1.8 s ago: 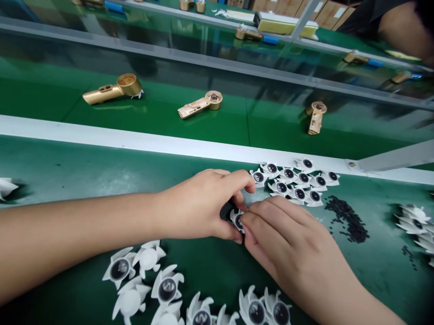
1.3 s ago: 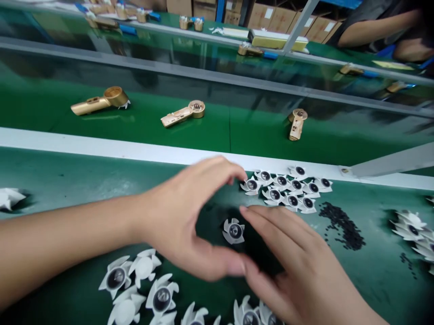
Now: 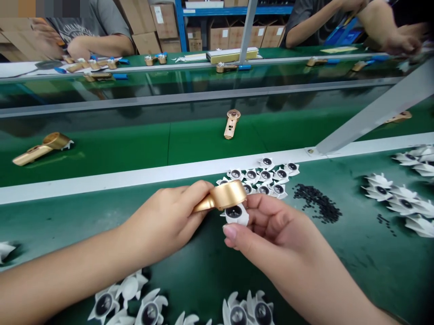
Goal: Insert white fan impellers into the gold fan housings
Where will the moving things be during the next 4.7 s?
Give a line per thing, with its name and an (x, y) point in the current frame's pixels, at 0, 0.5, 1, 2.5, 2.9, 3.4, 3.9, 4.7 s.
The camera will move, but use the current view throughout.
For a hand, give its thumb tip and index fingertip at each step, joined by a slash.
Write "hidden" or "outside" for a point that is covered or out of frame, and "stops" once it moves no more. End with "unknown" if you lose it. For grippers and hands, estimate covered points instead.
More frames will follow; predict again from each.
gold fan housing: (222, 196) (226, 206) (230, 219) outside stops
gold fan housing: (232, 124) (232, 124) (232, 124) (232, 124) (232, 124) (232, 124) (232, 124) (118, 127)
white fan impeller: (235, 214) (238, 222) (238, 240) (10, 162) stops
white fan impeller: (132, 284) (132, 284) (132, 284) (128, 292) (151, 264) (148, 267) (146, 255) (220, 190)
left hand: (201, 206)/(205, 205) (196, 211)/(205, 210) (194, 215)/(198, 222) (113, 307)/(147, 281) (146, 289)/(158, 265) (142, 307)/(149, 250) (148, 296)/(145, 251) (130, 133)/(122, 128)
right hand: (224, 227)/(223, 211) (227, 228)/(241, 196) (229, 254)/(238, 207) (293, 229)/(299, 230) (179, 242)/(170, 260) (177, 255)/(162, 267) (176, 281)/(145, 275) (217, 202)/(221, 175)

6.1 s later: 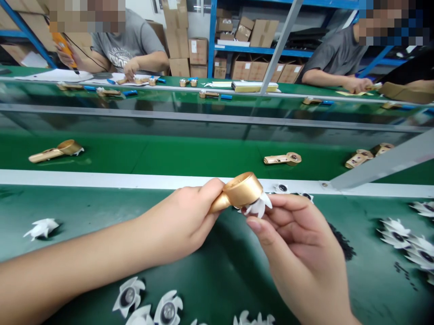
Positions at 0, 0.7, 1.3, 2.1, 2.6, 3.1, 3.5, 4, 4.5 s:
gold fan housing: (237, 192) (238, 192) (237, 199) (195, 146) (145, 150) stops
white fan impeller: (258, 205) (257, 206) (253, 215) (201, 155) (161, 151) stops
white fan impeller: (129, 296) (129, 296) (129, 296) (129, 296) (162, 273) (187, 255) (204, 244) (218, 251) (223, 219)
left hand: (216, 208)/(215, 210) (221, 207)/(217, 211) (211, 220)/(214, 217) (193, 163)/(180, 162) unknown
right hand: (252, 216)/(264, 203) (253, 219)/(268, 211) (247, 225)/(261, 232) (296, 213)/(293, 204) (345, 265)/(331, 259) (325, 248)/(322, 257) (211, 258)/(205, 271) (222, 258)/(213, 268) (224, 258)/(223, 231)

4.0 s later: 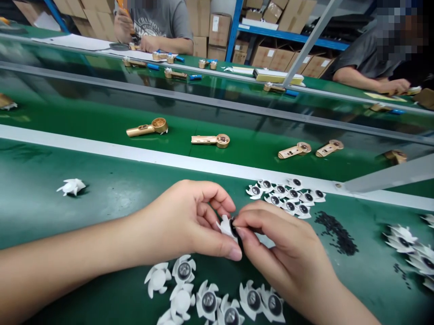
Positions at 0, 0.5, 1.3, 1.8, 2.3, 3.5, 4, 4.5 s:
gold fan housing: (210, 140) (210, 140) (215, 142) (287, 171) (285, 180) (179, 126) (74, 93) (74, 93)
white fan impeller: (229, 228) (241, 200) (306, 189) (287, 191) (292, 195) (191, 131) (86, 98) (86, 98)
white fan impeller: (71, 187) (71, 187) (71, 187) (71, 187) (71, 187) (71, 187) (71, 187) (151, 209)
left hand: (242, 264)/(232, 218) (257, 207)/(239, 203) (215, 148)/(204, 148) (264, 191)/(252, 190) (239, 191)/(240, 186) (180, 128)/(163, 123) unknown
right hand: (243, 230)/(237, 236) (248, 228)/(251, 205) (278, 203)/(290, 184) (280, 207)/(293, 192) (280, 208)/(293, 189) (362, 249)/(352, 246) unknown

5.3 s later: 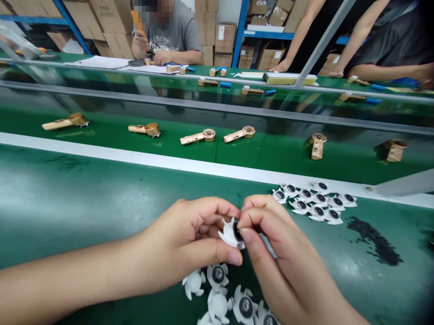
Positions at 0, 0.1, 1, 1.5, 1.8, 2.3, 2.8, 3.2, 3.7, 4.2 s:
gold fan housing: (198, 137) (198, 137) (189, 125) (256, 131) (281, 159) (285, 173) (289, 180) (216, 115) (164, 100) (164, 100)
gold fan housing: (239, 135) (239, 135) (239, 135) (239, 135) (239, 135) (239, 135) (239, 135) (239, 135) (176, 93) (235, 114)
white fan impeller: (233, 234) (232, 233) (292, 191) (284, 192) (296, 186) (291, 192) (286, 200) (249, 168) (208, 134) (172, 104)
white fan impeller: (280, 195) (280, 195) (280, 195) (280, 195) (280, 195) (280, 195) (280, 195) (280, 195) (251, 145) (246, 138)
left hand: (245, 256)/(242, 231) (244, 256)/(243, 231) (194, 133)/(182, 116) (223, 154)/(221, 152) (253, 188)/(263, 172) (243, 198)/(265, 168) (235, 195)/(261, 172) (207, 136)/(203, 120) (175, 124)/(171, 121) (223, 149)/(225, 142)
right hand: (247, 232)/(242, 242) (246, 232)/(240, 242) (292, 207)/(286, 186) (280, 207)/(290, 186) (291, 203)/(304, 186) (278, 208)/(297, 195) (288, 187)/(275, 187) (290, 200)/(284, 185) (250, 152)/(249, 142) (243, 143)/(240, 140)

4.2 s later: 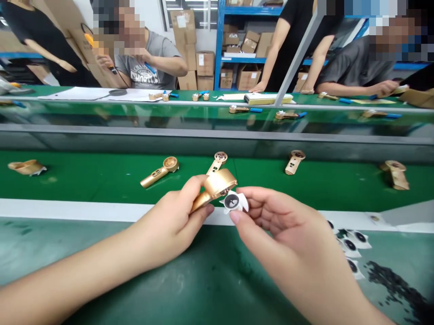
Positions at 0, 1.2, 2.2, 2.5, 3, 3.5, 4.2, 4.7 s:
gold fan housing: (216, 186) (223, 189) (169, 189) (151, 189) stops
gold fan housing: (217, 162) (217, 162) (212, 170) (252, 228) (258, 243) (258, 254) (220, 175) (198, 180)
gold fan housing: (294, 162) (294, 162) (294, 162) (294, 162) (294, 162) (294, 162) (294, 162) (233, 161)
white fan impeller: (234, 202) (230, 193) (181, 184) (161, 180) stops
white fan impeller: hidden hidden (294, 246) (271, 256) (275, 268) (285, 278) hidden hidden
white fan impeller: hidden hidden hidden hidden hidden hidden (310, 255) (298, 252)
left hand: (209, 205)/(211, 194) (209, 199)/(212, 180) (211, 188)/(199, 180) (232, 238)/(230, 233) (221, 243)/(229, 242) (221, 248)/(230, 254) (222, 174)/(202, 162) (207, 166)/(202, 161)
right hand: (231, 212)/(228, 205) (250, 188)/(252, 185) (286, 256)/(281, 232) (260, 272)/(286, 252) (260, 282)/(288, 256) (263, 294)/(278, 227) (322, 268)/(302, 253) (297, 268)/(298, 248)

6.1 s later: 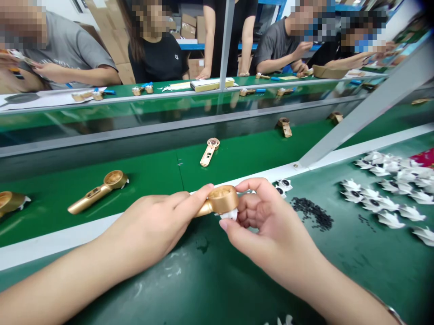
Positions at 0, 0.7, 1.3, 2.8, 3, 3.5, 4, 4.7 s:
gold fan housing: (218, 200) (224, 200) (139, 152) (90, 180) stops
gold fan housing: (210, 152) (210, 152) (210, 152) (214, 196) (216, 199) (219, 202) (212, 199) (137, 165)
white fan impeller: (229, 214) (235, 216) (147, 154) (109, 169) stops
white fan impeller: hidden hidden (254, 197) (231, 206) (232, 208) (233, 212) (220, 212) hidden
left hand: (187, 212)/(211, 188) (191, 215)/(213, 190) (144, 158)/(132, 152) (202, 210)/(204, 208) (200, 213)/(204, 210) (191, 214)/(195, 218) (192, 204)/(196, 201) (210, 144)/(193, 140)
right hand: (222, 222)/(236, 194) (230, 216)/(238, 202) (265, 177)/(261, 173) (222, 215)/(223, 185) (222, 217)/(224, 188) (219, 223)/(223, 185) (232, 198)/(225, 180) (252, 183)/(256, 183)

